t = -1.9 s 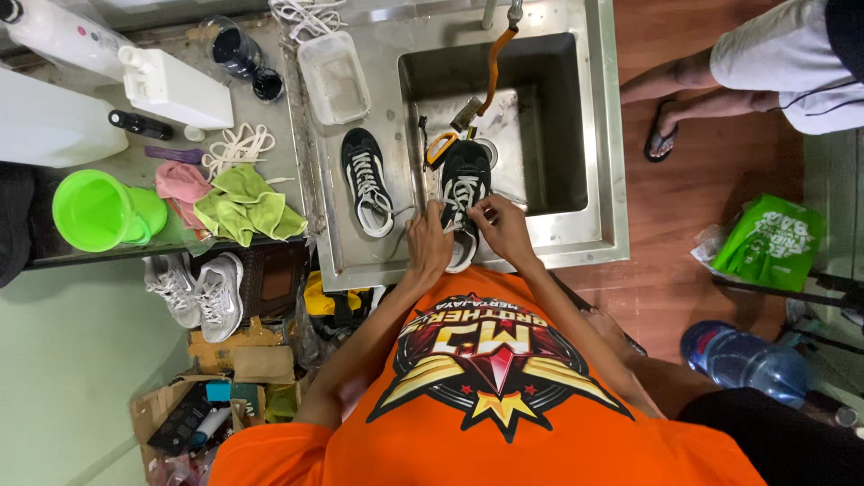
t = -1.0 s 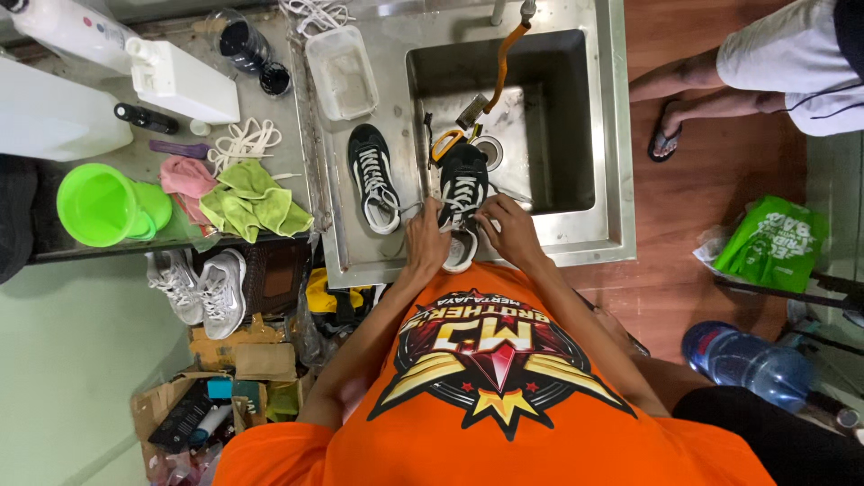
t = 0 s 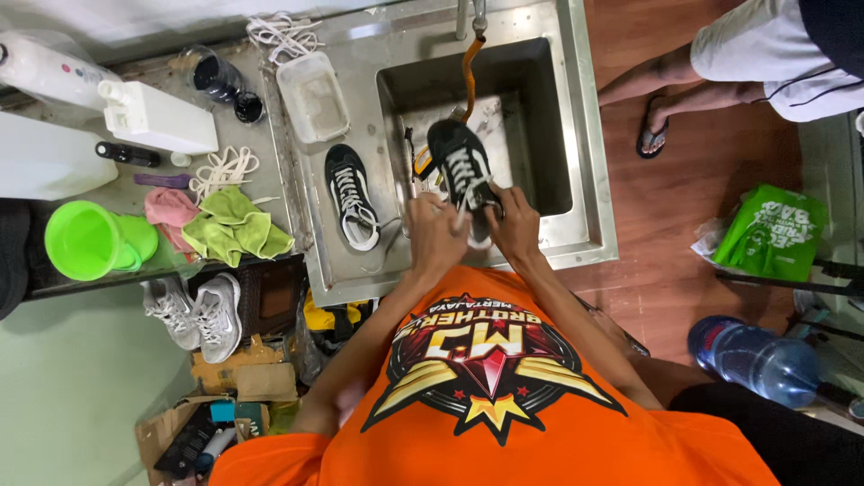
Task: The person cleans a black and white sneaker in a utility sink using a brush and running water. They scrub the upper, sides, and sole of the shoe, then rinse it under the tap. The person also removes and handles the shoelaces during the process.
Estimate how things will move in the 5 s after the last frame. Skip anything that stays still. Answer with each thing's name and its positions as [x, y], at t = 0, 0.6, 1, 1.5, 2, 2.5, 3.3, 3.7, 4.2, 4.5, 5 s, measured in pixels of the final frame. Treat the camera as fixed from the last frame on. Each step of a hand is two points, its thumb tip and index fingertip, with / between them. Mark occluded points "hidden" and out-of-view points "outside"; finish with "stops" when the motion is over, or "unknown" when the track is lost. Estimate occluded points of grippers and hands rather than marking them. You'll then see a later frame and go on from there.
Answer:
black and white sneaker: [463, 175] [484, 152] [487, 170] [487, 181] [450, 202] [466, 221] [486, 198] [498, 181] [486, 184] [505, 173] [502, 163]
white shoelace: [463, 177] [482, 161] [483, 185] [444, 191] [446, 199] [469, 216] [488, 191] [473, 168] [480, 173] [463, 158] [473, 165]
left hand: [470, 218]/[451, 231] [475, 176]/[474, 184] [460, 196]/[475, 203] [347, 206]/[361, 217] [461, 210]/[459, 203] [469, 216]/[460, 221] [490, 185]/[491, 187] [444, 155]/[455, 152] [484, 168]/[484, 163] [422, 147]/[424, 144] [411, 120]/[404, 115]
right hand: [490, 203]/[491, 188] [506, 191]/[509, 182] [519, 188]/[535, 154] [512, 198]/[515, 180] [482, 217]/[472, 201] [483, 231]/[480, 215] [503, 205]/[502, 193] [519, 189]/[514, 172] [507, 186]/[502, 173] [533, 181]/[527, 166] [531, 174]/[531, 158]

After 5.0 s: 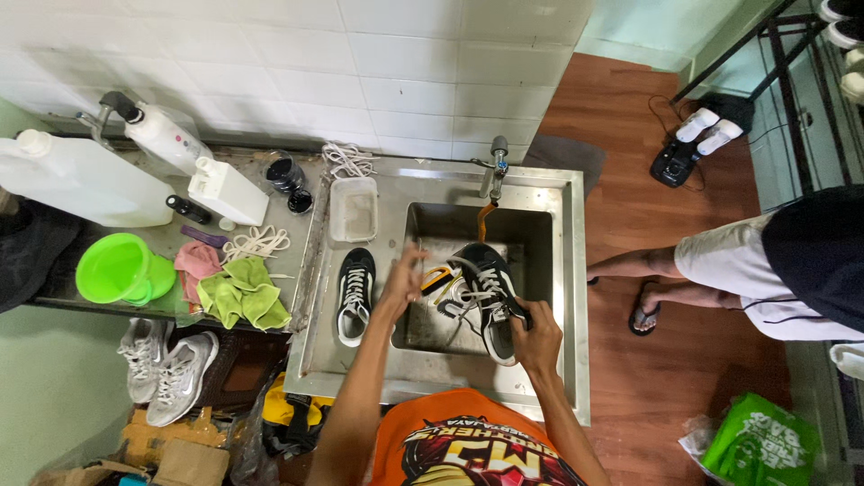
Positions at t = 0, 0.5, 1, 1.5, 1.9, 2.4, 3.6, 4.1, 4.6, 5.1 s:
black and white sneaker: [491, 300] [492, 304] [485, 301] [472, 319] [477, 325] [479, 328] [496, 286] [494, 291] [487, 302] [490, 314]
white shoelace: [466, 294] [461, 289] [462, 279] [473, 306] [479, 318] [479, 320] [493, 285] [491, 293] [490, 303] [477, 310]
left hand: [423, 245]/[420, 239] [411, 246]/[412, 232] [432, 255]/[446, 261] [472, 301]/[477, 290] [483, 300]/[484, 304] [489, 306]/[484, 305] [490, 292]/[482, 296] [489, 290]/[486, 292] [491, 310]/[481, 319] [443, 322]/[440, 329]
right hand: [515, 317]/[517, 303] [513, 322]/[516, 310] [507, 322]/[511, 311] [491, 327]/[487, 308] [498, 330]/[496, 317] [498, 331]/[493, 315] [518, 318]/[516, 301] [514, 318]/[512, 307] [511, 322]/[511, 309] [523, 323]/[517, 308]

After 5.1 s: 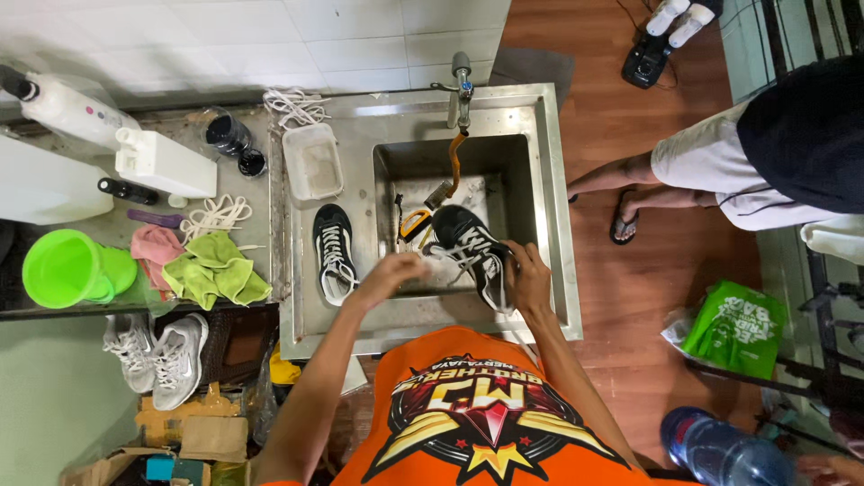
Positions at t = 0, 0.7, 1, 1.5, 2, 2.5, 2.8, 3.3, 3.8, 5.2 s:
black and white sneaker: [475, 252] [486, 247] [476, 254] [467, 262] [464, 280] [470, 284] [469, 281] [479, 265] [475, 243] [479, 225]
white shoelace: [460, 251] [439, 257] [411, 241] [433, 257] [433, 265] [443, 264] [442, 262] [458, 254] [413, 220] [483, 260]
left hand: [428, 270]/[426, 277] [369, 256]/[378, 246] [339, 225]/[334, 229] [467, 256]/[464, 252] [452, 268]/[457, 265] [463, 274]/[468, 261] [420, 226]/[425, 226] [461, 245]/[458, 247] [314, 177]/[308, 188] [469, 227]/[464, 230]
right hand: [510, 256]/[502, 243] [521, 253]/[514, 240] [511, 261]/[501, 249] [488, 275]/[480, 259] [484, 277]/[474, 269] [489, 281]/[477, 270] [493, 282]/[482, 272] [495, 264]/[483, 256] [506, 247]/[496, 236] [497, 257]/[492, 247]

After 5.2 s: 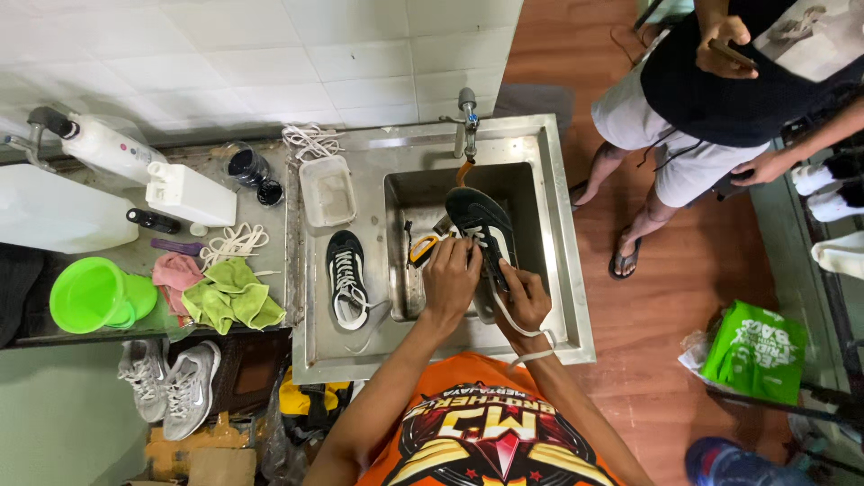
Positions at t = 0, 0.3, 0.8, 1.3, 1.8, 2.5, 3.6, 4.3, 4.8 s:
black and white sneaker: [486, 243] [479, 253] [498, 264] [497, 258] [479, 271] [482, 284] [501, 279] [492, 275] [493, 275]
white shoelace: [491, 277] [488, 270] [476, 262] [464, 250] [478, 274] [483, 293] [440, 253] [457, 257] [458, 263]
left hand: [477, 245]/[471, 248] [472, 253]/[466, 259] [397, 277]/[402, 287] [318, 260]/[324, 259] [454, 266]/[451, 252] [454, 279]/[470, 262] [379, 232]/[378, 237] [413, 235]/[424, 235] [480, 260]/[476, 267]
right hand: [504, 274]/[499, 263] [517, 269]/[507, 255] [536, 267]/[533, 253] [535, 262]/[527, 248] [509, 276]/[501, 263] [511, 296]/[501, 280] [537, 288]/[528, 275] [536, 285]/[523, 270] [524, 290]/[513, 274]

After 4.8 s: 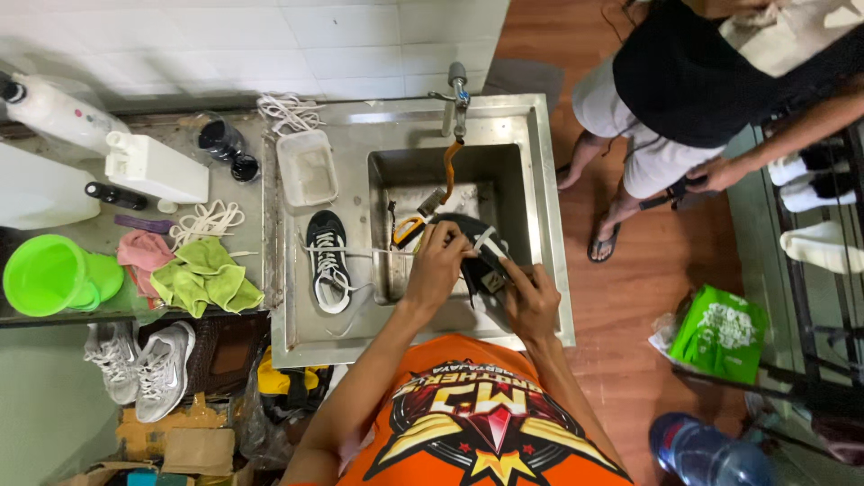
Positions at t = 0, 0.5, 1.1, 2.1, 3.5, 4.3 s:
black and white sneaker: [481, 261] [475, 270] [477, 219] [470, 266] [478, 270] [565, 222]
white shoelace: [445, 248] [429, 250] [459, 221] [488, 291] [495, 285] [529, 238]
left hand: [468, 245]/[464, 252] [363, 181]/[370, 195] [458, 218]/[457, 224] [451, 251]/[447, 256] [442, 268]/[448, 278] [417, 242]/[411, 254]
right hand: [512, 277]/[501, 260] [515, 285]/[504, 272] [517, 250]/[510, 233] [505, 282]/[496, 266] [517, 261]/[513, 247] [627, 230]/[626, 216]

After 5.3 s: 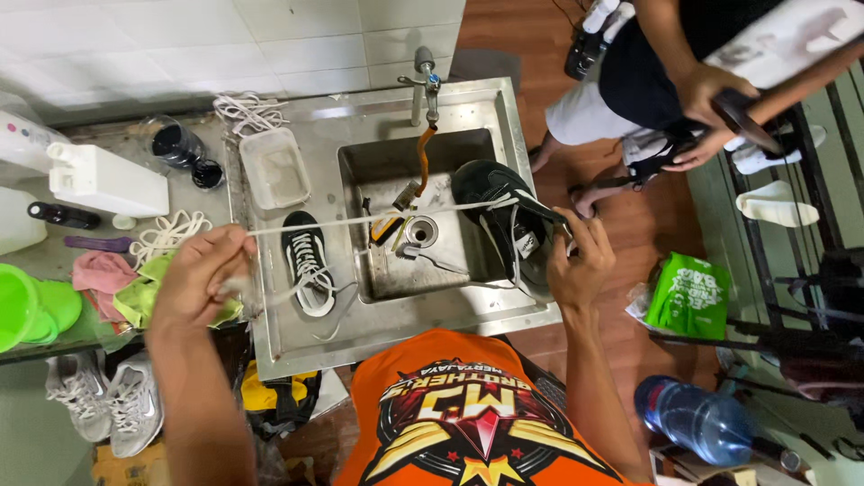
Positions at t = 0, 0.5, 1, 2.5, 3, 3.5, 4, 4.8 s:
black and white sneaker: [508, 220] [475, 261] [496, 256] [505, 269] [509, 284] [477, 304] [483, 274] [501, 211]
white shoelace: [371, 219] [449, 254] [468, 239] [450, 261] [431, 267] [423, 281] [408, 270] [468, 206]
left hand: [232, 235]/[250, 247] [466, 248]/[461, 239] [450, 229]/[455, 224] [489, 263]/[492, 241] [369, 252]/[368, 251] [379, 243]/[367, 225] [458, 236]/[466, 247] [479, 198]/[474, 179]
right hand: [560, 226]/[555, 210] [514, 267]/[505, 249] [532, 271]/[519, 253] [539, 269]/[526, 261] [547, 285]/[533, 278] [514, 291]/[498, 294] [518, 273]/[505, 263] [536, 227]/[529, 213]

